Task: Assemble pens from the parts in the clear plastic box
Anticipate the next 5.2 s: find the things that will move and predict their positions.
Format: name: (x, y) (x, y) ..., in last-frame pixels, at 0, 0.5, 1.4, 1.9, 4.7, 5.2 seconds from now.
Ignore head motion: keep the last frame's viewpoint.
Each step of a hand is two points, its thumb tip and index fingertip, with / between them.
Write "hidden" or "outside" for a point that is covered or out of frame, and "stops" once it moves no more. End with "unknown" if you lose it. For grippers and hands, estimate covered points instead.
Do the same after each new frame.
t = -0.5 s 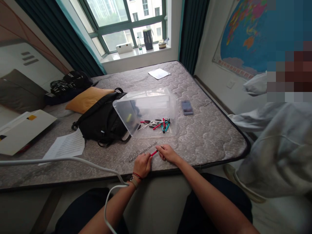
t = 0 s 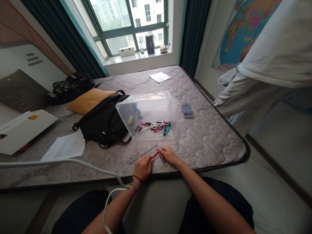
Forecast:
red pen with black grip: (155, 155) (155, 155) (132, 184) (137, 183) hidden (142, 200)
left hand: (152, 160)/(151, 162) (151, 159)/(152, 161) (124, 183)/(130, 194) (128, 187)/(135, 187) (142, 202)/(145, 202) (140, 203)/(142, 208)
right hand: (157, 148)/(161, 157) (158, 148)/(161, 156) (137, 180)/(146, 180) (145, 180)/(148, 182) unknown

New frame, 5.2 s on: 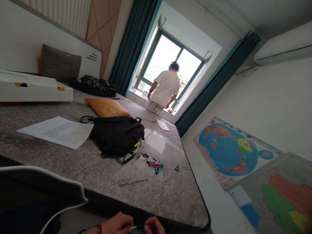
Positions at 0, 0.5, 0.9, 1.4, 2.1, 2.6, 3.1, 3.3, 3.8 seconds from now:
red pen with black grip: (134, 227) (131, 231) (135, 225) hidden hidden hidden hidden hidden (130, 200)
left hand: (132, 230)/outside (133, 230)/outside (138, 224)/(134, 233) (135, 206)/(134, 215) (136, 206)/(133, 214) (136, 213)/(133, 224) (134, 198)/(132, 209) (133, 198)/(131, 209) (132, 198)/(134, 202)

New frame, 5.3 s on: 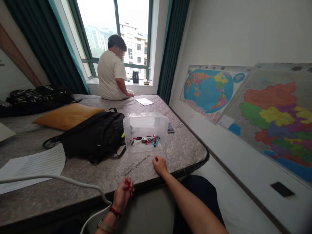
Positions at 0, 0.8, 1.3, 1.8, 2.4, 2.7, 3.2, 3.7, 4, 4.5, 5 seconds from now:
red pen with black grip: (129, 186) (128, 184) (130, 182) (128, 180) (125, 166) (111, 160) (134, 168) (139, 167) stops
left hand: (131, 185)/(130, 182) (127, 178)/(126, 175) (130, 176)/(128, 175) (129, 173)/(127, 174) (122, 166)/(120, 167) (109, 163)/(108, 161) (129, 169)/(128, 168) (127, 168)/(133, 169) (133, 170)/(136, 170) stops
right hand: (154, 159)/(154, 162) (155, 156)/(155, 158) (152, 151)/(154, 153) (150, 143)/(150, 147) (140, 161)/(140, 168) (139, 162)/(140, 167) (140, 161)/(139, 167) (142, 165)/(143, 164) (142, 167)/(142, 164) (142, 164)/(143, 165) (143, 164)/(146, 165)

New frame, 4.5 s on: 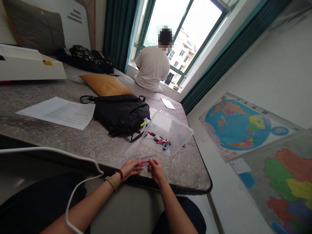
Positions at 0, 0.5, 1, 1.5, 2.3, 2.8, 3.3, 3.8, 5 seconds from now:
red pen with black grip: (145, 162) (146, 163) (164, 145) hidden hidden hidden hidden hidden hidden
left hand: (142, 161)/(143, 162) (143, 160)/(142, 161) (142, 156)/(140, 158) (145, 162)/(142, 164) (143, 165)/(138, 164) (152, 164)/(146, 163) (166, 144)/(163, 143) (167, 152)/(166, 152) (162, 143)/(158, 143)
right hand: (150, 160)/(150, 161) (152, 161)/(153, 163) (160, 152)/(161, 152) (141, 166)/(140, 165) (160, 161)/(158, 160) (164, 162)/(163, 160) stops

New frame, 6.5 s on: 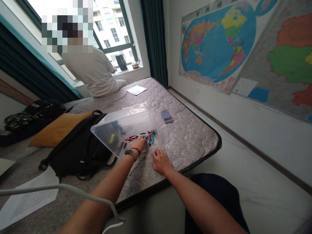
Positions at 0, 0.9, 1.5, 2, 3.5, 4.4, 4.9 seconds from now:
teal pen barrel with black grip: hidden hidden (134, 140) (110, 178) (104, 180) (110, 188) (100, 189)
left hand: (146, 142)/(146, 145) (149, 144)/(153, 144) (138, 144)/(139, 142) (113, 177)/(111, 174) (107, 179)/(109, 176) (111, 189)/(113, 187) (92, 191)/(96, 187)
right hand: (154, 161)/(153, 157) (154, 160)/(153, 157) (154, 160)/(153, 156) (154, 160)/(153, 158) (146, 144)/(145, 144) (113, 184)/(119, 178) (109, 186)/(117, 181)

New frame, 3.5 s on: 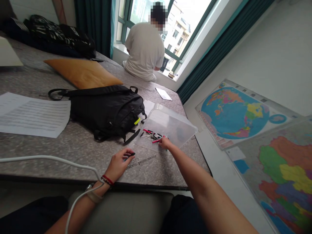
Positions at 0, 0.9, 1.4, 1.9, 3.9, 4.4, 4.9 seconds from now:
teal pen barrel with black grip: (130, 155) (132, 166) (132, 162) (137, 160) (136, 160) (137, 163) (137, 164)
thin pen refill: hidden hidden hidden hidden (160, 144) (142, 158) (140, 161)
left hand: (135, 156)/(134, 154) (136, 168)/(135, 166) (129, 159)/(124, 157) (132, 163)/(129, 160) (139, 164)/(139, 163) (139, 167)/(139, 165) (138, 168)/(140, 165)
right hand: (159, 145)/(160, 145) (144, 165)/(145, 162) (144, 165)/(145, 164) (151, 165)/(151, 162) (160, 146)/(159, 147) (145, 159)/(143, 160) (142, 163)/(139, 160)

